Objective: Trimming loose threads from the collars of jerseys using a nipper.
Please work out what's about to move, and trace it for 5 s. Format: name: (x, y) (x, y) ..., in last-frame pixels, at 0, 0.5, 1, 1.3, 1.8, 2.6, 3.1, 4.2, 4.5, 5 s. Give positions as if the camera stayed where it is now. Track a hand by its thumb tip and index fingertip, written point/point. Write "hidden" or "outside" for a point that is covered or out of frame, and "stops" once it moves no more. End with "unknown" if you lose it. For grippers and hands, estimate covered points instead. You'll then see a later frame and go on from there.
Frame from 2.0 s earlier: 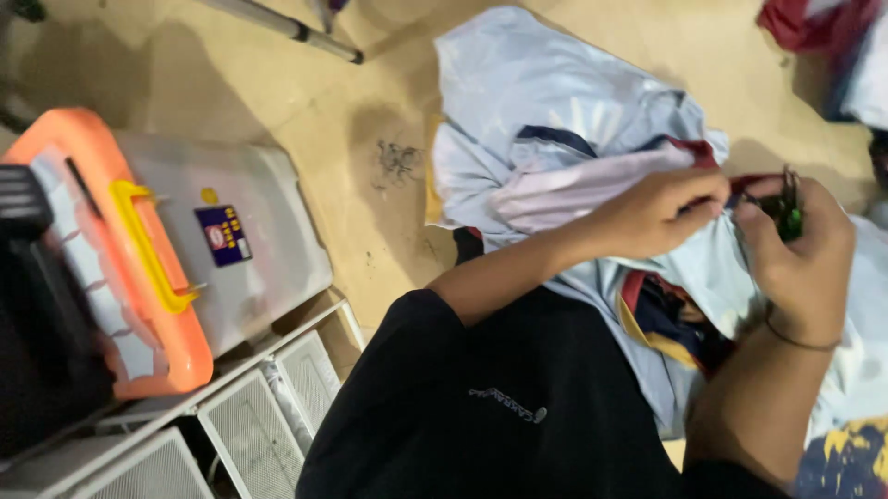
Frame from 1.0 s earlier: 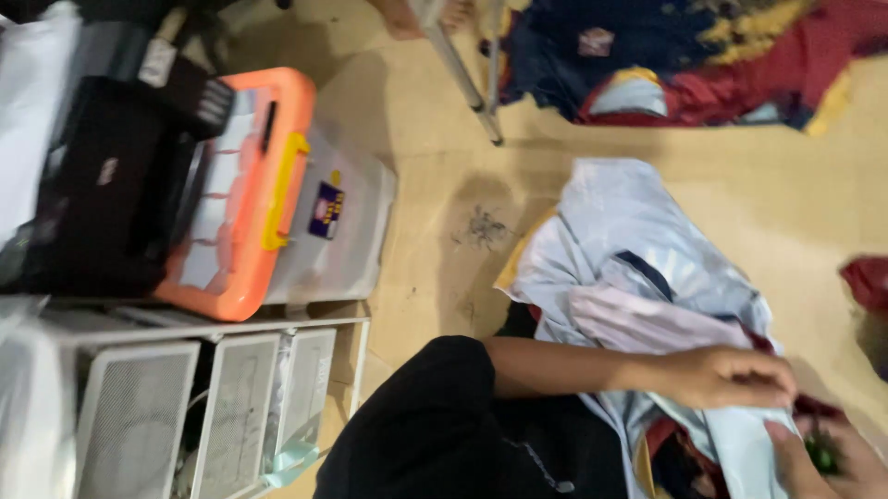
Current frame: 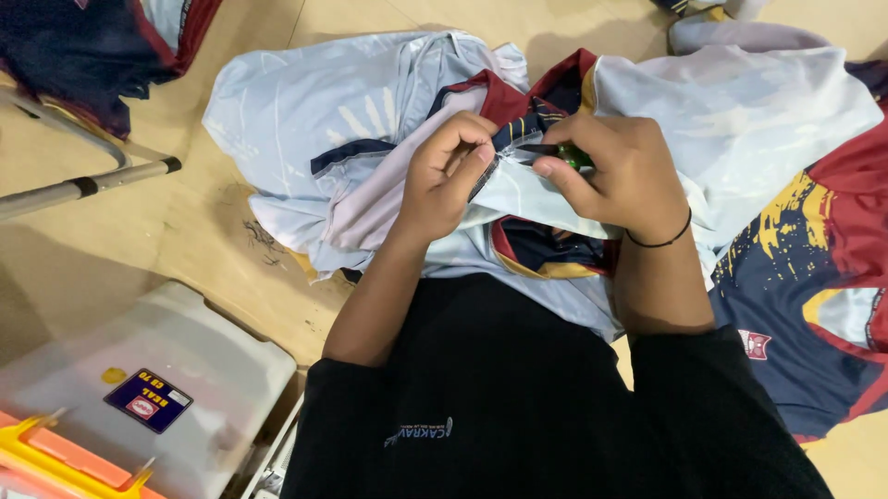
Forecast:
green-handled thread nipper: (558, 154) (557, 154) (555, 158) (546, 169) (550, 153) (543, 161) (557, 126) (563, 97) (568, 95) (573, 96)
left hand: (490, 152)/(486, 155) (493, 153)/(494, 148) (509, 168)/(514, 146) (499, 153)/(500, 148) (487, 143)/(481, 139) (493, 150)/(485, 150) (488, 161)/(489, 157) (455, 155)/(447, 151) (237, 227)/(236, 227) (239, 231)/(206, 240)
right hand: (532, 166)/(553, 146) (526, 166)/(535, 154) (531, 169)/(537, 155) (529, 175)/(527, 159) (533, 176)/(545, 152) (525, 175)/(550, 157) (535, 153)/(528, 147) (541, 118)/(539, 118) (547, 117)/(545, 117) (563, 119)/(559, 123)

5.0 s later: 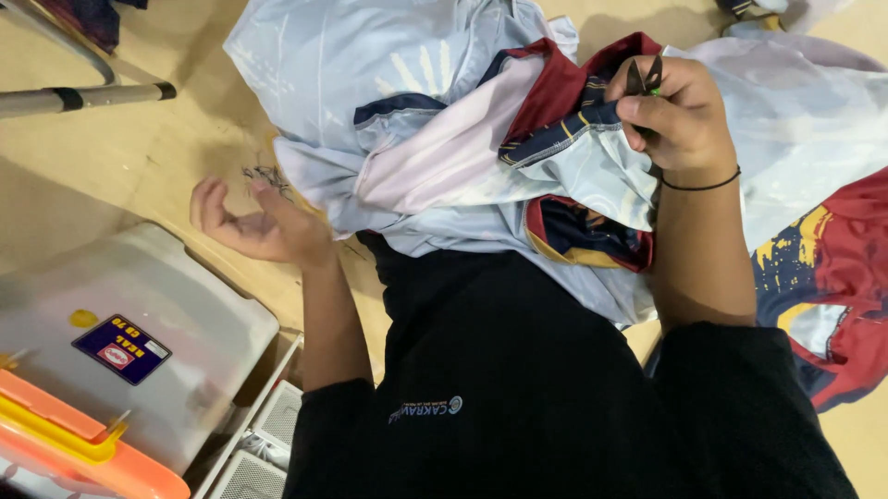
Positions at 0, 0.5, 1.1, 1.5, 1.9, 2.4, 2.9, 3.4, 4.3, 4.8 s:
green-handled thread nipper: (644, 86) (649, 100) (673, 95) (645, 118) (654, 124) (668, 105) (666, 102) (660, 102) (647, 136) (659, 135)
inside-out pale blue jersey with navy and red trim: (502, 150) (515, 148) (529, 144) (520, 151) (530, 151) (555, 149) (549, 151) (537, 148) (519, 150) (517, 150)
left hand: (263, 183)/(229, 187) (623, 140)/(629, 92) (368, 136)/(370, 143) (230, 224)/(209, 227) (586, 157)/(576, 122) (606, 153)/(611, 139) (502, 112)/(500, 119) (581, 147)/(569, 153) (569, 131)/(580, 137) (571, 133)/(581, 138)
right hand: (629, 109)/(622, 114) (646, 122)/(629, 113) (642, 141)/(645, 111) (618, 147)/(633, 139) (614, 152)/(626, 142) (613, 140)/(625, 140) (619, 128)/(631, 123) (618, 121)/(624, 122) (615, 151)/(643, 126) (630, 144)/(657, 121)

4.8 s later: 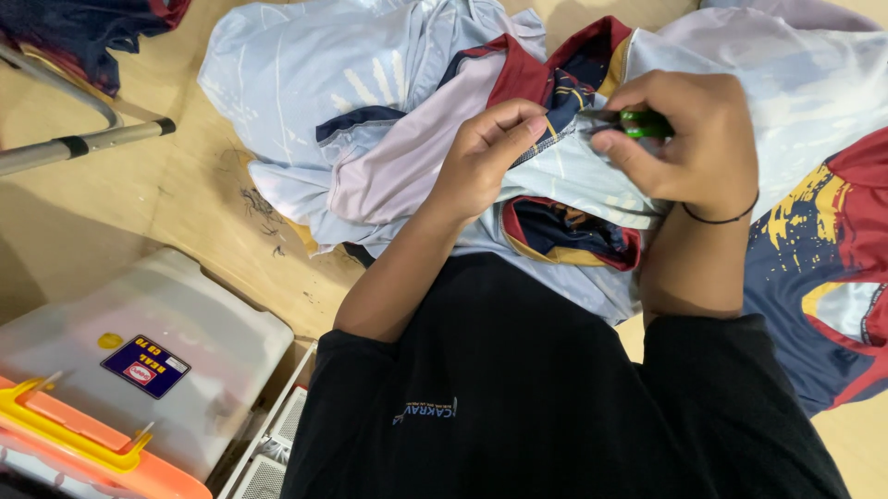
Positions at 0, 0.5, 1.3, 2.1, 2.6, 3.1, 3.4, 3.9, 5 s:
green-handled thread nipper: (626, 122) (604, 133) (639, 124) (659, 174) (662, 175) (649, 173) (641, 169) (658, 203) (640, 213)
inside-out pale blue jersey with navy and red trim: (486, 148) (487, 148) (493, 146) (477, 158) (471, 160) (472, 158) (470, 158) (463, 165) (472, 165)
left hand: (538, 126)/(550, 130) (541, 126)/(555, 130) (557, 144)/(559, 141) (544, 217)/(541, 215) (559, 196)/(556, 177) (554, 200)/(548, 192) (547, 185)/(544, 183) (550, 181)/(553, 181) (556, 193)/(560, 192)
right hand: (596, 134)/(623, 107) (573, 144)/(608, 121) (609, 136)/(605, 86) (590, 190)/(630, 170) (591, 188)/(635, 172) (588, 196)/(621, 180) (587, 188)/(615, 168) (642, 205)/(640, 176) (650, 193)/(628, 197)

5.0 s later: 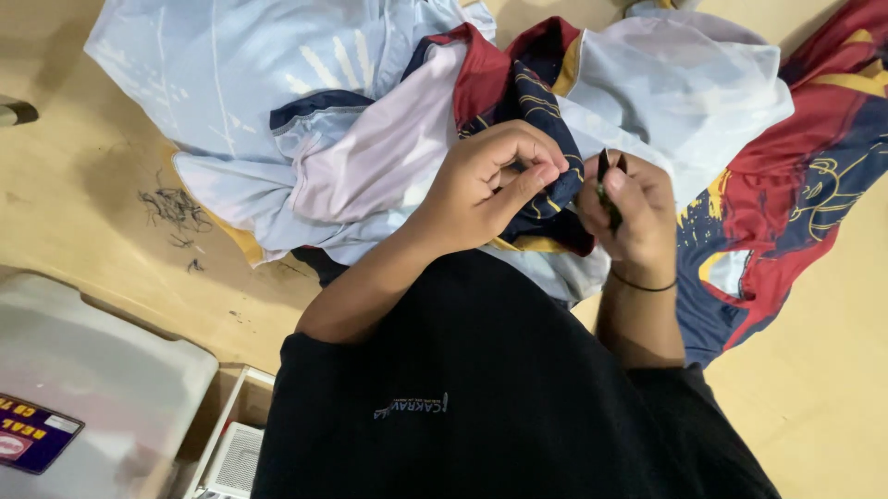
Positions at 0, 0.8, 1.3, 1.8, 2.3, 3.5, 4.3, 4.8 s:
green-handled thread nipper: (610, 191) (608, 171) (608, 171) (610, 158) (718, 164) (472, 139) (501, 129) (484, 132)
inside-out pale blue jersey with navy and red trim: (461, 143) (473, 133) (476, 134) (466, 137) (481, 153) (442, 165) (457, 154) (446, 156)
left hand: (549, 169)/(549, 169) (565, 172)/(561, 157) (565, 165)/(562, 149) (377, 132)/(374, 134) (153, 262)/(125, 280) (413, 173)/(408, 180) (460, 170)/(461, 153) (435, 172)/(434, 162)
right hand: (622, 171)/(596, 179) (590, 160)/(579, 161) (585, 154)/(569, 160) (592, 146)/(584, 149) (712, 156)/(700, 160) (451, 164)/(448, 149) (466, 158)/(466, 161) (450, 154)/(460, 162)

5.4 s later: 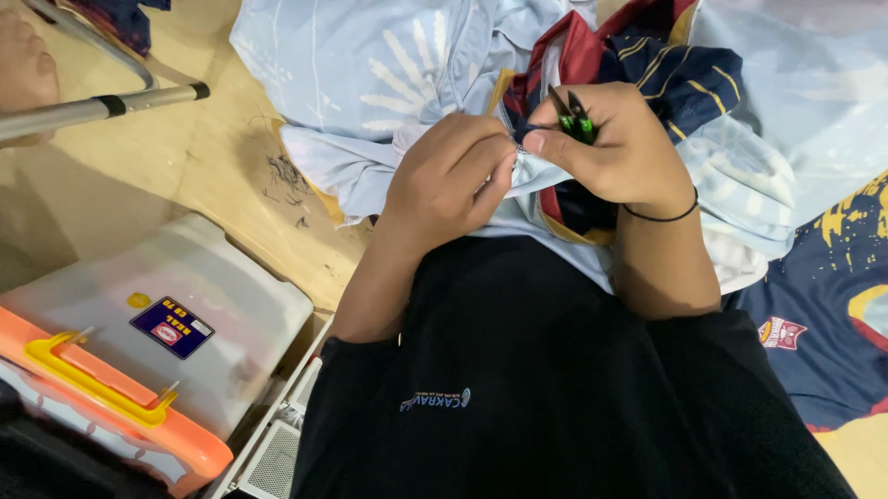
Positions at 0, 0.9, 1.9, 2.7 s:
green-handled thread nipper: (574, 119) (561, 173) (561, 153) (625, 54)
left hand: (512, 156)/(508, 146) (502, 160)/(499, 155) (522, 148)/(522, 145) (362, 127)/(366, 132)
right hand: (528, 141)/(538, 146) (542, 180)/(572, 162) (558, 164)/(598, 158) (595, 66)/(625, 55)

